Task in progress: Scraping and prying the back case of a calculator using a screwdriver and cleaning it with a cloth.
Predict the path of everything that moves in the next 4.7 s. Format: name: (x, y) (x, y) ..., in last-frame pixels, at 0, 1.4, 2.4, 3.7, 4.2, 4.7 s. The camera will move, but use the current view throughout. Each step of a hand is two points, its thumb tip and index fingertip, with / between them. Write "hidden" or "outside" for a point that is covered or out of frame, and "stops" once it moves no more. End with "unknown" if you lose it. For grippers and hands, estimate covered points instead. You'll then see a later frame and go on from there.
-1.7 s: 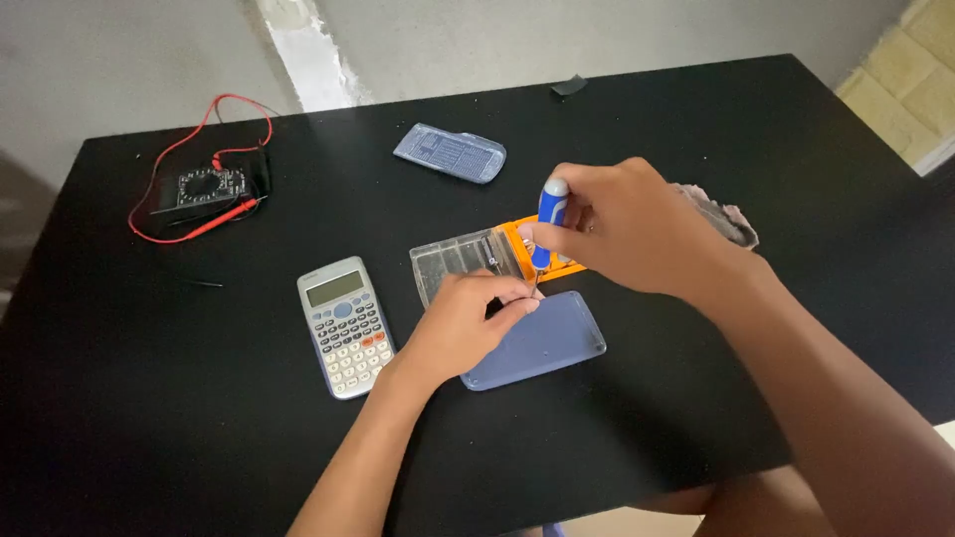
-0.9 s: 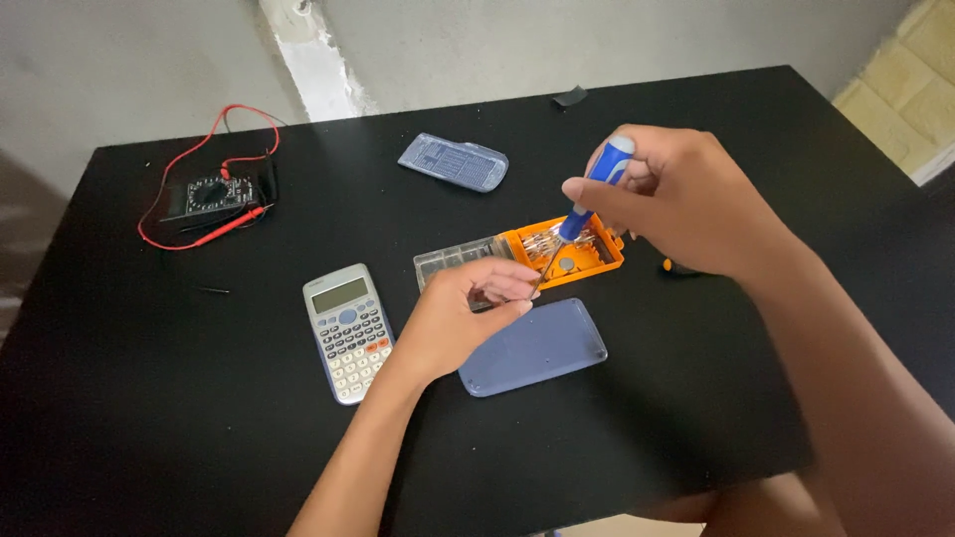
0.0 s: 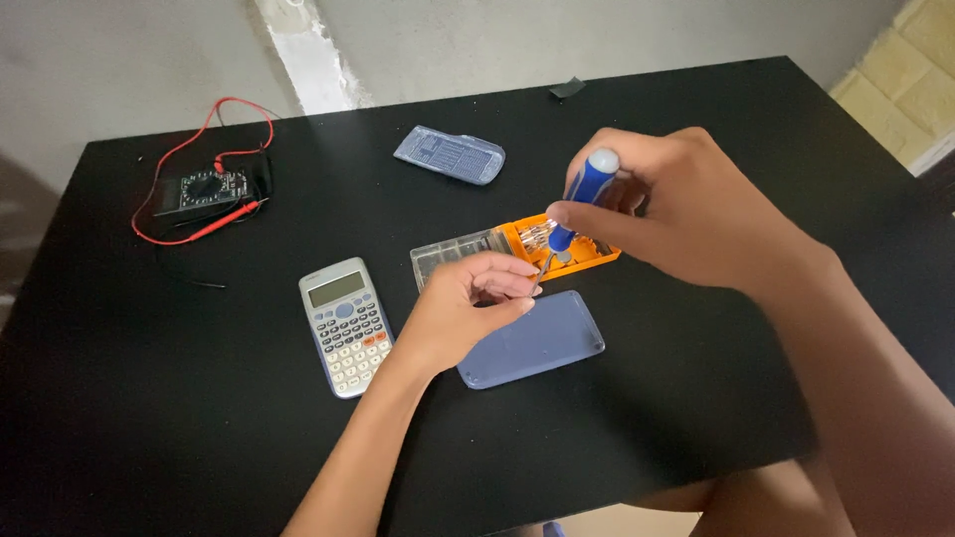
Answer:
blue-handled screwdriver: (575, 209) (547, 239) (546, 244) (553, 264) (542, 269) (532, 274)
left hand: (531, 305)/(536, 273) (537, 290)/(543, 276) (537, 292)/(543, 277) (560, 306)/(545, 254) (561, 310)/(545, 255) (555, 302)/(539, 265)
right hand: (557, 217)/(575, 206) (535, 242)/(555, 230) (537, 251)/(551, 228) (539, 253)/(601, 223) (515, 260)/(565, 237) (514, 265)/(562, 258)

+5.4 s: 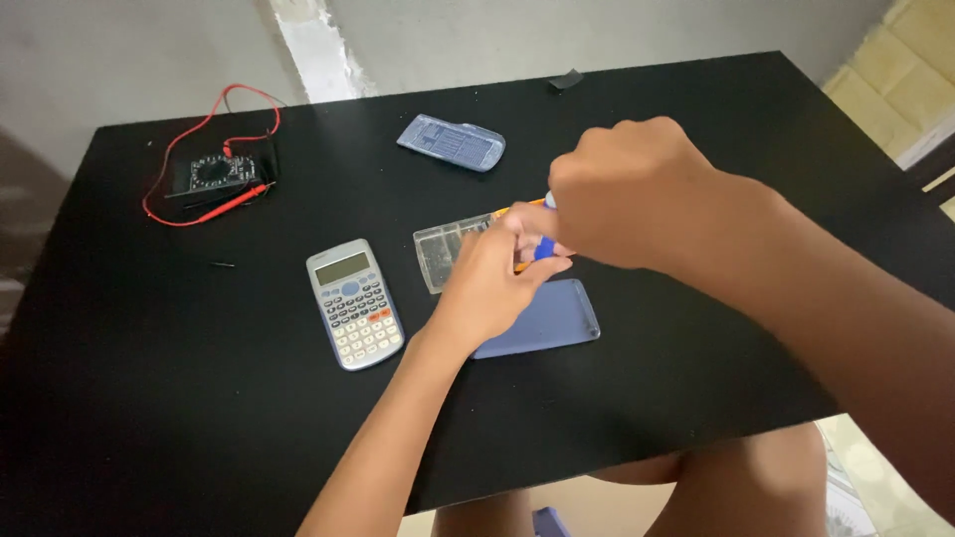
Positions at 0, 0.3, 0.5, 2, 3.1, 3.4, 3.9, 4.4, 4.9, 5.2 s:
blue-handled screwdriver: (546, 242) (548, 239) (554, 246) (535, 232) (546, 217) (548, 215) (554, 212) (553, 212) (550, 211) (542, 215)
left hand: (563, 257)/(555, 244) (566, 312)/(543, 228) (529, 331)/(520, 290) (409, 236)/(419, 228) (456, 236)/(457, 220) (460, 226)/(464, 213) (455, 222)/(460, 206) (461, 224)/(464, 207) (461, 220)/(465, 204) (474, 228)/(474, 205)
right hand: (536, 210)/(608, 224) (553, 236)/(568, 212) (566, 216)/(603, 212) (532, 236)/(543, 223) (555, 216)/(564, 203) (555, 215)/(565, 202) (567, 213)/(582, 199) (564, 215)/(576, 198) (560, 214)/(572, 197) (553, 216)/(565, 203)

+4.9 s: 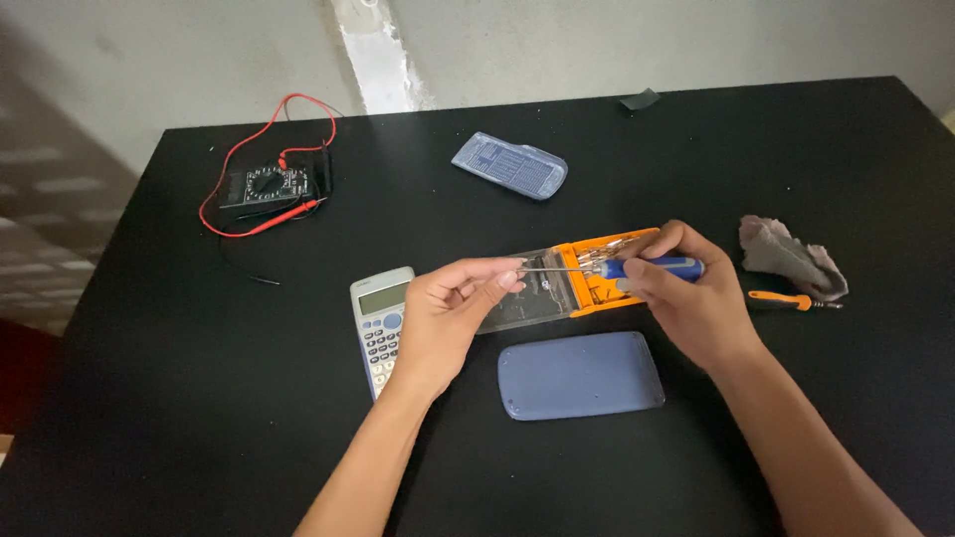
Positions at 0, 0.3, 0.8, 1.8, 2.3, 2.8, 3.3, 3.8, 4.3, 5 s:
blue-handled screwdriver: (616, 268) (607, 272) (606, 272) (616, 286) (673, 347) (720, 361) (639, 342) (638, 345) (633, 338) (621, 364)
left hand: (515, 274)/(520, 255) (528, 286)/(531, 260) (522, 294)/(510, 249) (526, 293)/(520, 276) (584, 392)/(579, 303) (675, 410)/(678, 395) (629, 392)/(624, 399) (631, 391)/(614, 407) (626, 389)/(624, 387) (615, 404)/(615, 394)
right hand: (628, 274)/(643, 256) (620, 275)/(635, 261) (619, 273)/(635, 258) (620, 284)/(639, 270) (684, 355)/(705, 337) (692, 346)/(733, 329) (601, 336)/(645, 296) (603, 337)/(644, 302) (596, 339)/(633, 298) (625, 371)/(623, 341)

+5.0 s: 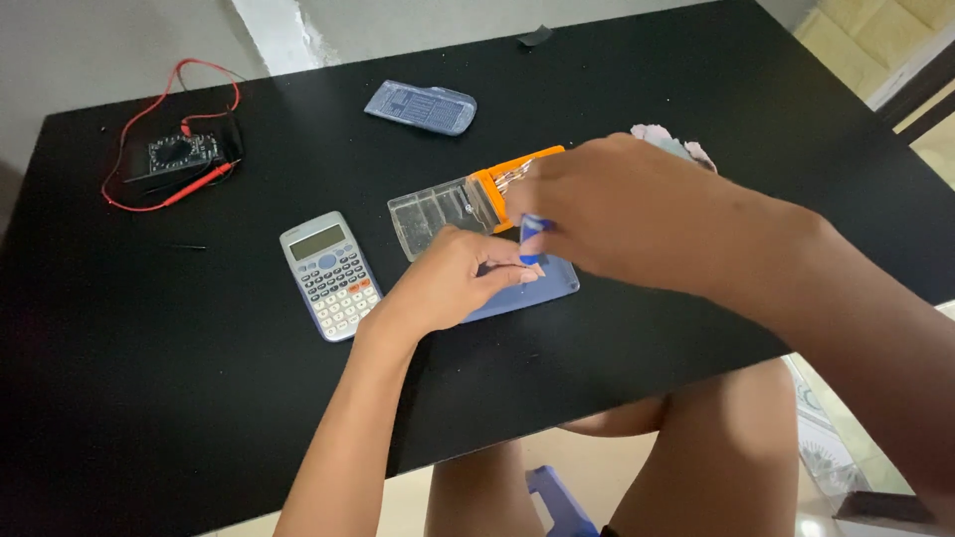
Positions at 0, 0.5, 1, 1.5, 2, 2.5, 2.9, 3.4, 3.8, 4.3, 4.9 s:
blue-handled screwdriver: (531, 239) (528, 246) (523, 242) (533, 254) (632, 200) (502, 163) (486, 173) (488, 173) (487, 176) (494, 191) (486, 192)
silver calculator with blue back: (515, 288) (513, 282) (514, 282) (514, 279) (505, 275) (393, 176) (358, 166) (365, 172) (371, 175) (394, 156) (399, 160)
left hand: (532, 274)/(534, 272) (513, 300)/(517, 276) (510, 304)/(512, 280) (509, 305)/(517, 276) (525, 302)/(502, 232) (414, 155)/(412, 133) (378, 153)/(373, 118) (384, 163)/(380, 129) (388, 165)/(383, 132) (389, 171)/(403, 146) (386, 164)/(384, 130)
right hand: (531, 236)/(530, 218) (489, 241)/(549, 207) (482, 262)/(516, 182) (511, 246)/(525, 205) (665, 186)/(667, 192) (504, 174)/(500, 153) (492, 184)/(483, 163) (496, 187)/(485, 164) (497, 189)/(489, 169) (500, 205)/(497, 184) (480, 203)/(491, 183)

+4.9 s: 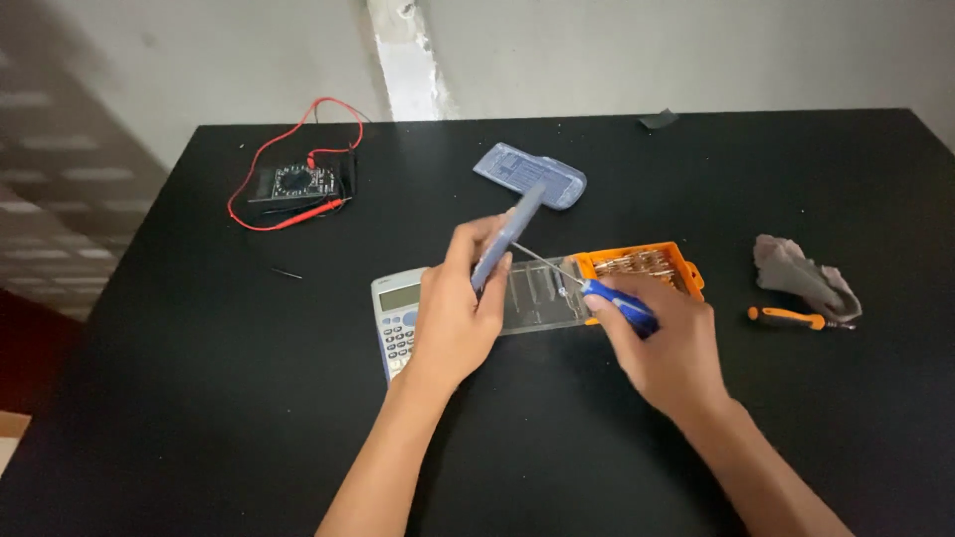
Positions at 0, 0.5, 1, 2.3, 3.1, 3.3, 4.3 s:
blue-handled screwdriver: (594, 289) (594, 314) (591, 314) (593, 306) (591, 309) (620, 292) (635, 304)
silver calculator with blue back: (507, 236) (520, 253) (527, 244) (529, 232) (524, 227) (429, 208) (512, 271)
left hand: (504, 252)/(509, 218) (512, 273)/(524, 247) (519, 265)/(526, 230) (522, 254)/(533, 227) (522, 249)/(529, 225) (455, 212)/(452, 192) (493, 236)/(492, 236)
right hand: (586, 301)/(601, 280) (589, 287)/(617, 336) (582, 308)/(587, 340) (578, 321)/(575, 332) (588, 288)/(599, 330) (629, 261)/(622, 338) (584, 330)/(567, 280)

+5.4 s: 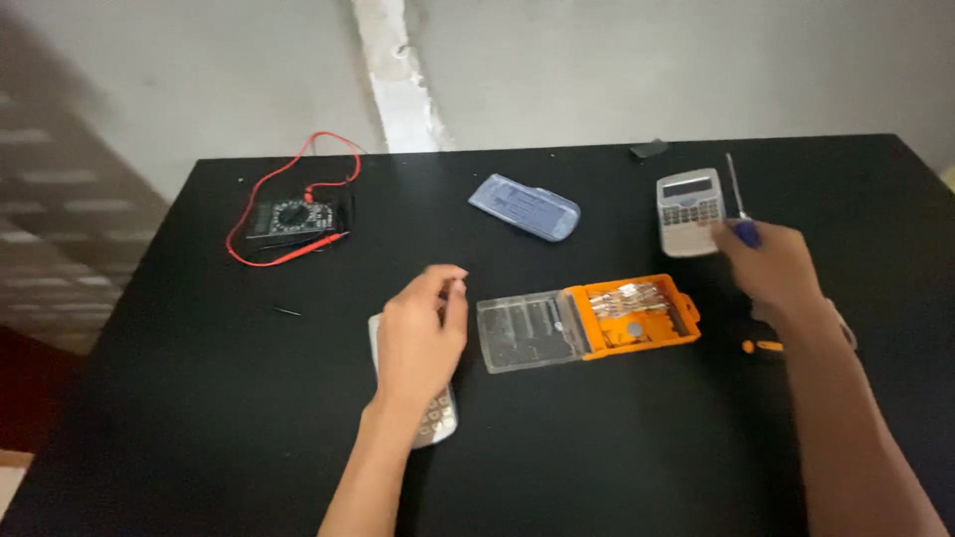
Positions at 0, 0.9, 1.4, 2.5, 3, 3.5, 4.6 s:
blue-handled screwdriver: (743, 224) (719, 238) (707, 246) (596, 346) (697, 278) hidden hidden
silver calculator with blue back: (412, 379) (413, 375) (356, 329) (501, 339) (635, 263) outside (910, 258)
gray and pink cloth: (797, 315) (797, 315) (797, 315) (797, 315) (797, 315) (797, 315) (456, 237)
left hand: (457, 289)/(465, 275) (451, 329)/(387, 290) (352, 277)/(364, 251) (474, 267)/(468, 247) (471, 313)/(469, 270) (655, 315)/(666, 316) (450, 262)/(474, 233)
right hand: (721, 231)/(711, 245) (682, 238)/(722, 218) (670, 242)/(662, 236) (579, 351)/(536, 320) (670, 271)/(647, 259) outside (920, 252)/(905, 210)

